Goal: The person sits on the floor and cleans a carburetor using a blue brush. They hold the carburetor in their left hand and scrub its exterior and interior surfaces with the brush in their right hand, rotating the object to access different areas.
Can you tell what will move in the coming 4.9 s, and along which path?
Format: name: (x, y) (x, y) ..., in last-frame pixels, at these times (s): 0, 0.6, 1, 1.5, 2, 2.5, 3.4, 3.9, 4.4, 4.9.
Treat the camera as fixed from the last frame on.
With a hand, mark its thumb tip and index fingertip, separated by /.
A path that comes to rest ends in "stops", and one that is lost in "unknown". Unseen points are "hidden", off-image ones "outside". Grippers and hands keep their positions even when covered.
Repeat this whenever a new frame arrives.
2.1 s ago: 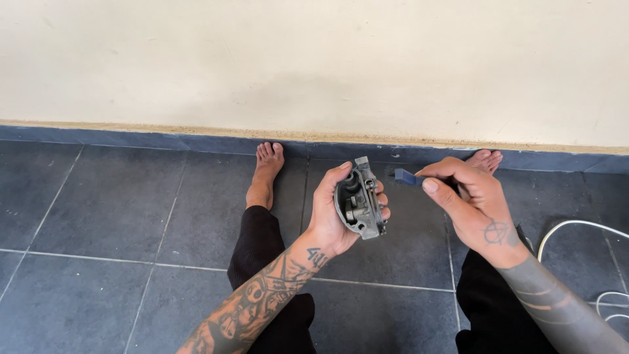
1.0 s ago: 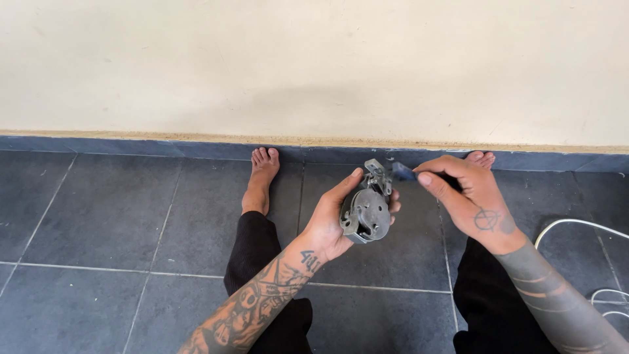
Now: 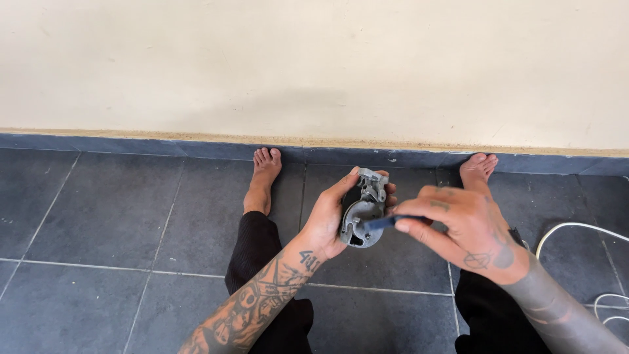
gray metal carburetor: (364, 209) (357, 197) (370, 198) (364, 206) (365, 214) stops
blue brush: (395, 220) (415, 185) (407, 205) (427, 182) (438, 178) (432, 186) (434, 182) (432, 192) (429, 199) (417, 214)
left hand: (356, 168)/(387, 176) (340, 163)/(371, 170) (368, 178)/(378, 167) (355, 168)/(386, 176) (361, 175)/(391, 181) (368, 177)/(393, 184) (368, 177)/(388, 180) (375, 184)/(385, 177) (374, 189)/(380, 170) (374, 188)/(380, 170)
right hand: (405, 219)/(397, 209) (415, 186)/(412, 186) (408, 203)/(405, 207) (419, 189)/(419, 187) (421, 184)/(420, 186) (418, 191)/(419, 189) (417, 193)/(421, 190) (416, 198)/(415, 192) (414, 204)/(411, 200) (409, 214)/(408, 209)

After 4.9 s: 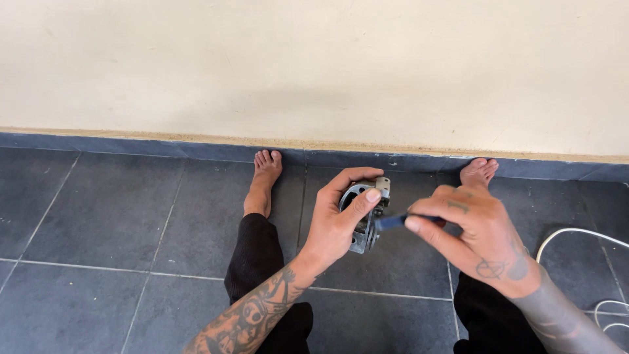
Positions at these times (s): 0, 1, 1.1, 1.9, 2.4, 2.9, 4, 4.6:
gray metal carburetor: (366, 218) (354, 209) (353, 208) (355, 209) (362, 215) stops
blue brush: (419, 218) (416, 226) (415, 226) (411, 230) (427, 201) (428, 202) (427, 197) (431, 192)
left hand: (376, 192)/(382, 173) (359, 205)/(368, 173) (357, 201)/(367, 171) (357, 196)/(368, 170) (368, 194)/(376, 171) (371, 190)/(376, 171) (367, 185)/(374, 168) (346, 174)/(375, 169)
right hand: (411, 219)/(410, 214) (408, 231)/(409, 218) (406, 231)/(407, 218) (406, 237)/(406, 221) (414, 211)/(418, 198) (412, 211)/(410, 201) (419, 205)/(414, 195) (419, 197)/(417, 188)

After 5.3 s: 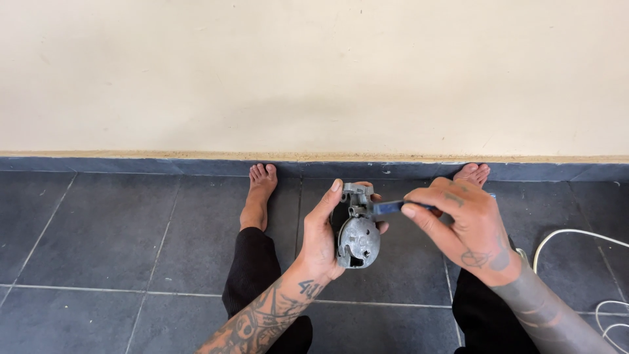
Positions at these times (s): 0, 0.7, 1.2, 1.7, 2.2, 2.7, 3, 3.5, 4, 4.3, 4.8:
gray metal carburetor: (358, 227) (355, 226) (359, 228) (357, 229) (355, 229) (354, 227) (347, 225) (355, 245) (357, 238) (359, 235) (358, 230)
blue brush: (418, 206) (415, 207) (413, 215) (416, 211) (418, 211) (418, 210) (428, 202) (416, 228) (412, 229) (400, 228) (398, 226)
left hand: (339, 182)/(371, 187) (340, 182)/(372, 184) (349, 192)/(374, 181) (349, 195)/(373, 184) (346, 192)/(372, 185) (342, 188)/(368, 184) (331, 187)/(363, 182) (341, 206)/(376, 188) (345, 197)/(375, 186) (350, 192)/(376, 191) (347, 189)/(373, 189)
right hand: (403, 210)/(401, 208) (403, 209)/(399, 209) (399, 223)/(399, 213) (411, 223)/(412, 210) (408, 222)/(411, 207) (406, 218)/(410, 206) (433, 213)/(427, 201) (424, 240)/(410, 211) (397, 240)/(395, 217) (389, 235)/(386, 212) (389, 235)/(384, 214)

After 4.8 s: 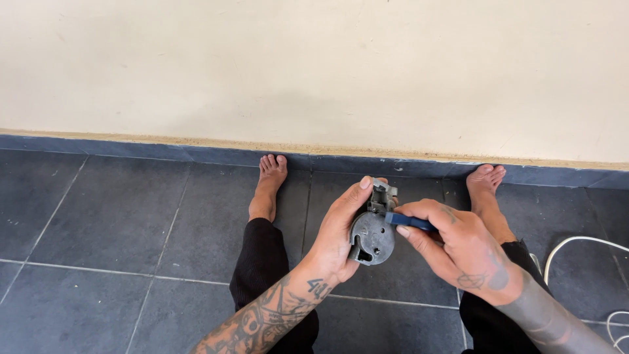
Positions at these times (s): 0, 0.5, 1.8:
blue brush: (416, 223) (418, 221) (427, 208)
right hand: (406, 232)/(401, 210) (408, 231)/(402, 206) (415, 221)/(414, 197)

